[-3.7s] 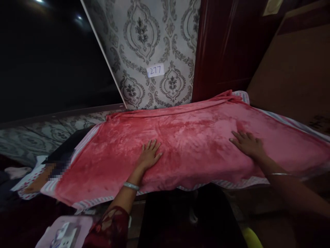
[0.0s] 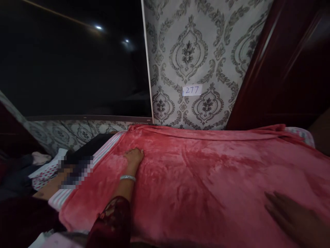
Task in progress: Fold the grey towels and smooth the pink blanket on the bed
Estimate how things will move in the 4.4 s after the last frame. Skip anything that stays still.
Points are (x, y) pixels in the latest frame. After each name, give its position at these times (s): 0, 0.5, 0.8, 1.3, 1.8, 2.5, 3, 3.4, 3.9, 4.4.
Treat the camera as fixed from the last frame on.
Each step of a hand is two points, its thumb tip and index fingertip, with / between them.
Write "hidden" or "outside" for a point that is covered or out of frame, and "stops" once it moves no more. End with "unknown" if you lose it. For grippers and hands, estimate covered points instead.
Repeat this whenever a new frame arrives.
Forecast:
pink fleece blanket: (211, 176) (201, 170) (201, 166) (205, 175) (206, 175) (203, 174) (204, 173) (203, 173) (202, 179) (213, 169)
left hand: (141, 151)/(136, 150) (142, 149)/(138, 148) (143, 149)/(138, 148) (145, 148)/(140, 144) (141, 147)/(136, 145) (133, 151)/(125, 149) unknown
right hand: (264, 202)/(257, 178) (187, 144)/(183, 142) (184, 134)/(182, 128) (183, 142)/(183, 138) (191, 152)/(191, 146) (191, 155)/(191, 148) (190, 154)/(190, 148) (190, 153)/(190, 147) (235, 156)/(233, 150) (232, 158)/(228, 149)

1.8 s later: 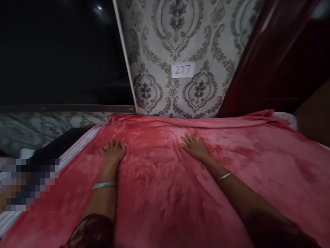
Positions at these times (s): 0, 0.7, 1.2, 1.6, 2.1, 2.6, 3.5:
pink fleece blanket: (199, 169) (196, 167) (196, 166) (196, 166) (194, 173) (206, 161) (190, 150)
left hand: (125, 143)/(119, 141) (114, 148)/(104, 146) unknown
right hand: (182, 145)/(182, 137) (183, 147)/(182, 140) (182, 146)/(181, 139) (181, 146)/(181, 139) (228, 146)/(226, 139) (227, 148)/(221, 139) (247, 122)/(247, 118)

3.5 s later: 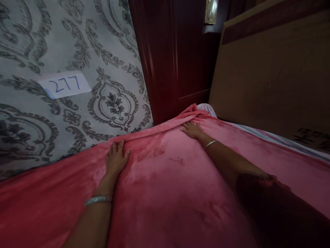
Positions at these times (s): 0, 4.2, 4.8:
pink fleece blanket: (131, 196) (131, 189) (126, 193)
right hand: (182, 129)/(182, 123) (209, 124)/(208, 122) (158, 141)/(153, 137)

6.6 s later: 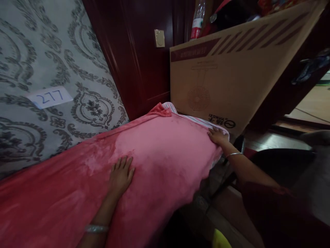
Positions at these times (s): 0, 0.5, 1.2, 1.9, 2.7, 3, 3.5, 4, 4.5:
pink fleece blanket: (111, 179) (110, 191) (109, 193) (117, 198) (118, 204) (117, 199) (120, 195) stops
left hand: (132, 168)/(132, 158) (142, 189)/(141, 174) (144, 197)/(143, 181) (150, 205)/(145, 185) outside/(71, 243) (83, 234)/(78, 217) outside outside outside/(36, 237)
right hand: (209, 131)/(210, 128) (155, 190)/(149, 176) (187, 162)/(185, 151) (183, 167)/(180, 156) (108, 214)/(105, 198) (99, 206)/(98, 193) (99, 212)/(94, 199) (100, 211)/(96, 198) (101, 210)/(97, 197)

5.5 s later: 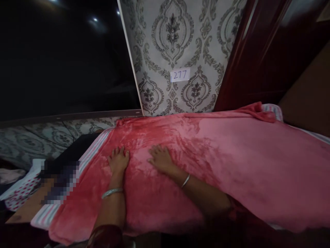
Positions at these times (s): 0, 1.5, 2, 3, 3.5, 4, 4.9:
pink fleece blanket: (199, 162) (193, 164) (193, 157) (189, 154) (197, 150) (206, 156) (220, 159)
left hand: (127, 152)/(123, 147) (126, 151)/(123, 147) (119, 153)/(117, 148) unknown
right hand: (149, 159)/(150, 150) (235, 132)/(234, 131) (139, 147)/(136, 140) (251, 127)/(249, 124) (286, 136)/(282, 130) outside/(327, 161) (229, 167)/(222, 156)

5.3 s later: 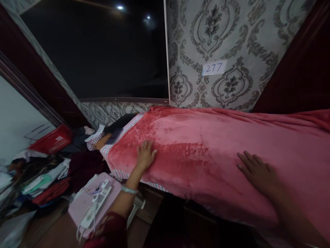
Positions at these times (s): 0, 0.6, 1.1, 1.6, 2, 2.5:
pink fleece blanket: (224, 152) (218, 151) (214, 149) (211, 147) (213, 145) (211, 141)
left hand: (155, 150)/(152, 142) (144, 144)/(140, 138) (157, 134)/(153, 129) (143, 134)/(138, 132) (156, 127)/(154, 124) (167, 122)/(167, 118)

